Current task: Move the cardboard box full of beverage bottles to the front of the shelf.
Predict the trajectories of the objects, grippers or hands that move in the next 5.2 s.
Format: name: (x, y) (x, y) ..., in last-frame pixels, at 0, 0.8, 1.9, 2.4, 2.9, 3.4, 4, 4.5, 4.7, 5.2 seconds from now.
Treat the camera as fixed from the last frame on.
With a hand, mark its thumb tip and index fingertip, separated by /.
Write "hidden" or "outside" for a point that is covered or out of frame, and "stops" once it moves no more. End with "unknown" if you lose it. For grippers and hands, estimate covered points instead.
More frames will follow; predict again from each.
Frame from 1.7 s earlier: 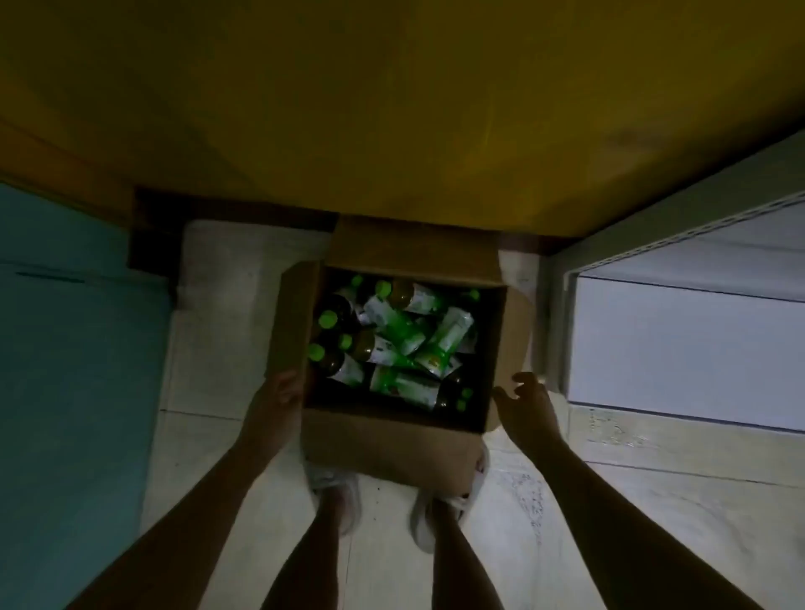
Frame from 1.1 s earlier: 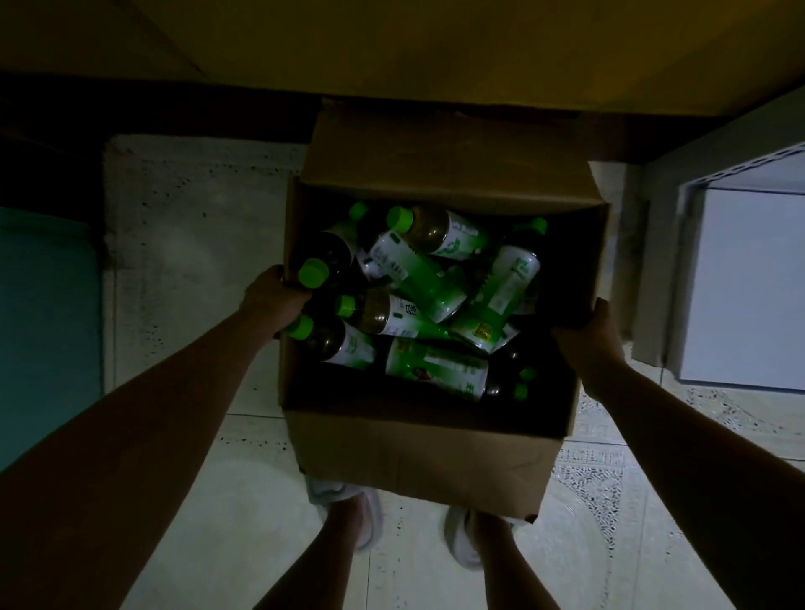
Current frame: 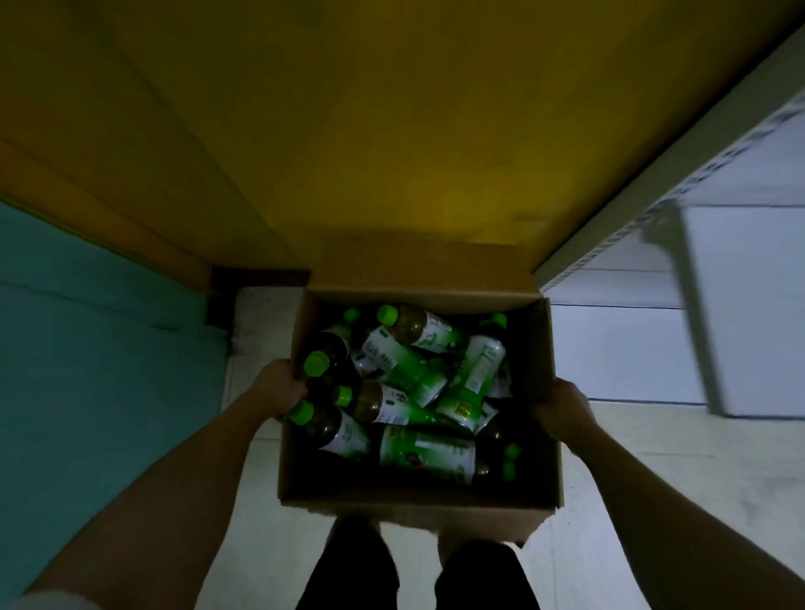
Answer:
open cardboard box: (421, 400) outside outside outside outside outside outside outside outside outside
left hand: (305, 387)/(306, 386) (357, 571)/(360, 564) outside outside outside outside outside outside outside outside
right hand: (532, 408)/(536, 399) outside outside outside unknown

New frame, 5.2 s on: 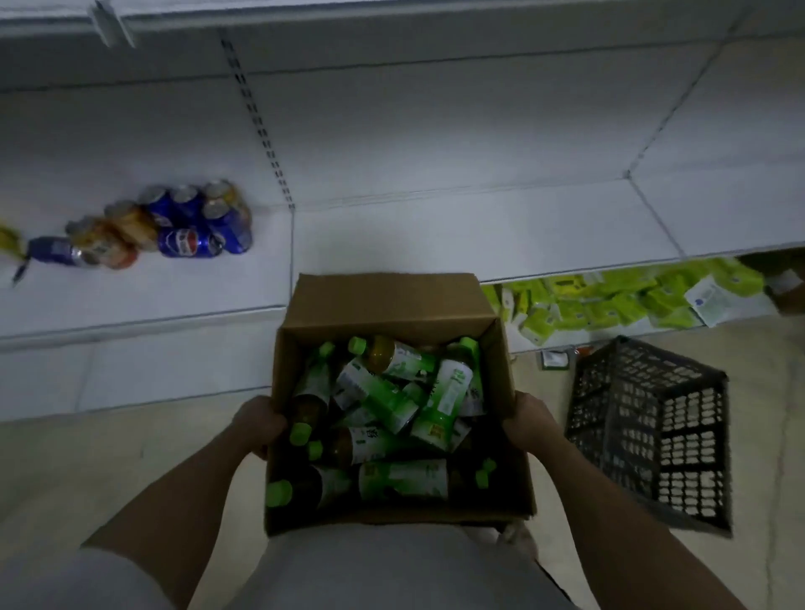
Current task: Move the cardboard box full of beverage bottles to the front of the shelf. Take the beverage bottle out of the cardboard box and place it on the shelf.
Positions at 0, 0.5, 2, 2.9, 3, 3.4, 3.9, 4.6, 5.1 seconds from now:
open cardboard box: (396, 415) (443, 470) (431, 400) (429, 433) (429, 436) (427, 420) (424, 409) (423, 414) (421, 416)
left hand: (286, 426)/(282, 434) (333, 528)/(322, 531) (359, 402)/(358, 406) (368, 438)/(366, 440) (369, 440)/(365, 443) (373, 417)/(369, 421) (372, 416)/(368, 419) (366, 422)/(363, 426) (370, 424)/(364, 423)
right hand: (505, 422)/(505, 414) (559, 451)/(558, 447) (494, 380)/(494, 381) (483, 417)/(482, 417) (484, 420)/(482, 420) (476, 404)/(477, 405) (470, 401)/(475, 400) (476, 407)/(476, 405) (467, 413)/(472, 412)

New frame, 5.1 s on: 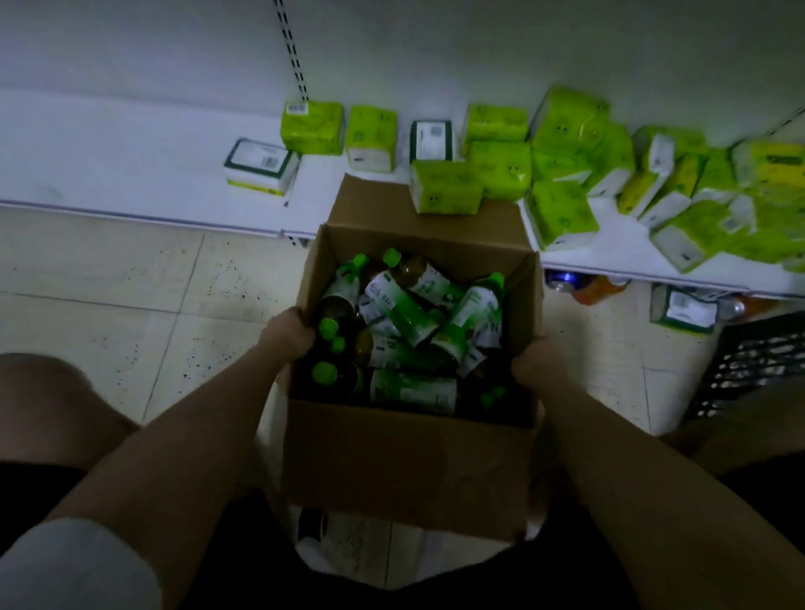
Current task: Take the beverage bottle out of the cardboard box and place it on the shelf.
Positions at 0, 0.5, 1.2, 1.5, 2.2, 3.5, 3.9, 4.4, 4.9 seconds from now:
green tea bottle: (340, 380) (340, 380) (349, 367) (350, 363) (348, 332) hidden outside outside outside
green tea bottle: (468, 322) (468, 322) (467, 319) (468, 317) (436, 297) outside outside outside outside
left hand: (312, 328)/(304, 324) (374, 301)/(367, 311) (364, 383)/(341, 340) (374, 373)/(352, 338) (385, 322)/(345, 286) unknown
right hand: (515, 359)/(523, 359) (492, 297)/(490, 314) (449, 329)/(458, 336) (441, 317)/(461, 325) (409, 316)/(436, 292) unknown

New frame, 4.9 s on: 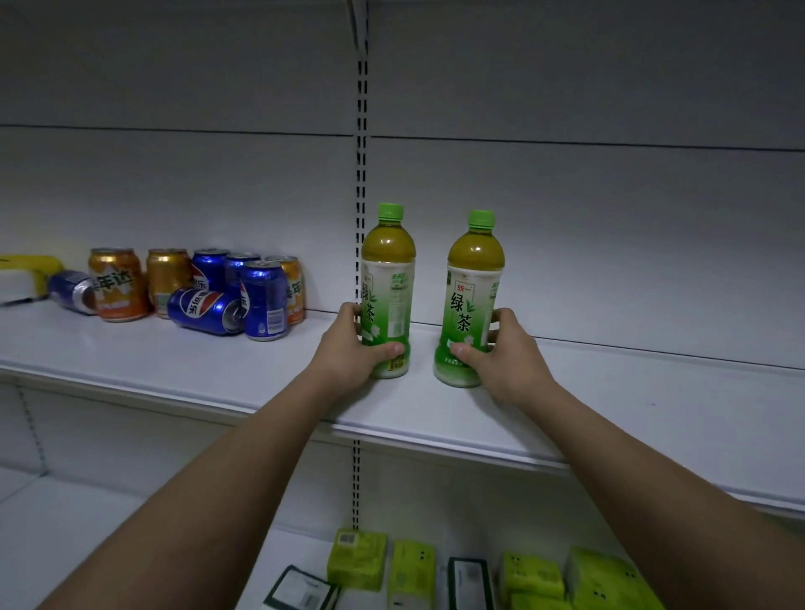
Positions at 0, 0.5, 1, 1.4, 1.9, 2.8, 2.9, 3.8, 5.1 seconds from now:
green tea bottle: (387, 292) (378, 271) (380, 271) (381, 269) (400, 269) stops
green tea bottle: (469, 301) (430, 278) (433, 277) (428, 282) (418, 288) stops
left hand: (404, 344)/(372, 308) (393, 313)/(367, 291) (398, 326)/(368, 299) (399, 323)/(358, 302) (414, 351)/(386, 356) outside outside outside outside
right hand: (451, 340)/(478, 314) (411, 309)/(427, 292) (413, 309)/(431, 290) (423, 306)/(449, 300) (446, 352)/(456, 370) outside outside outside outside

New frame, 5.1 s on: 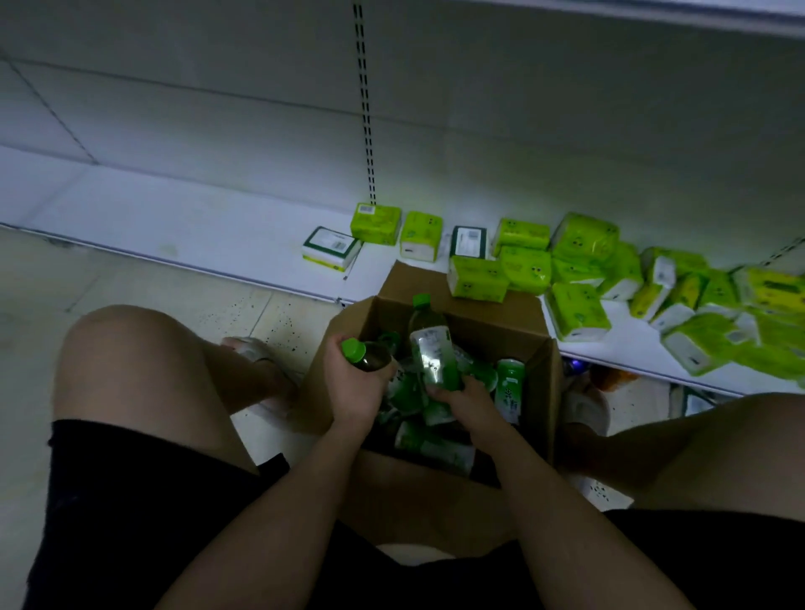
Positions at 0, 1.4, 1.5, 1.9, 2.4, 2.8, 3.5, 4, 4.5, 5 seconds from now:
green tea bottle: (381, 371) outside outside outside outside outside outside outside outside outside
green tea bottle: (434, 358) outside outside outside outside outside outside outside outside outside
left hand: (400, 364)/(355, 337) outside outside outside outside outside outside outside outside outside
right hand: (424, 387)/(432, 375) outside outside outside outside outside outside outside outside outside

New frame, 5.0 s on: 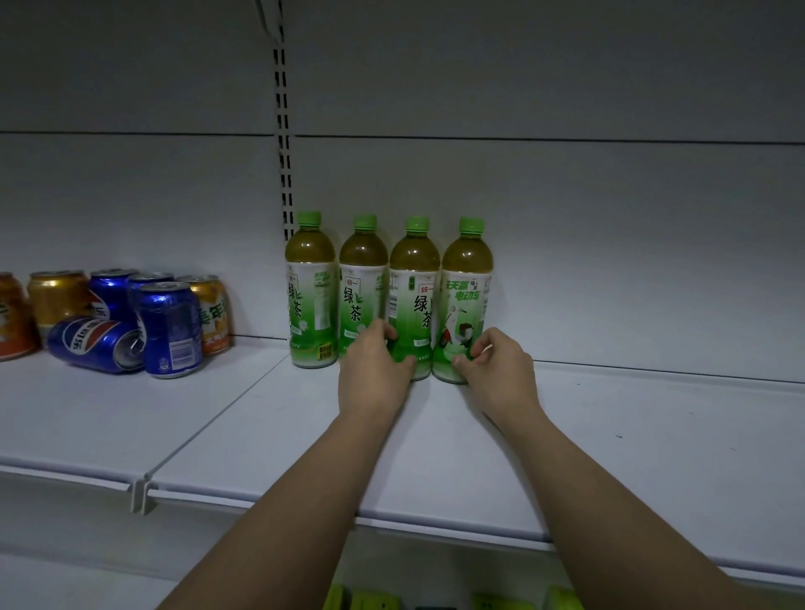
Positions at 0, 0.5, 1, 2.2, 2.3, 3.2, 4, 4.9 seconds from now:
left hand: (414, 357)/(395, 335) (411, 354)/(397, 335) (417, 407)/(394, 395) outside outside outside outside outside
right hand: (458, 358)/(475, 358) (467, 361)/(466, 358) (447, 404)/(457, 414) outside outside outside outside outside

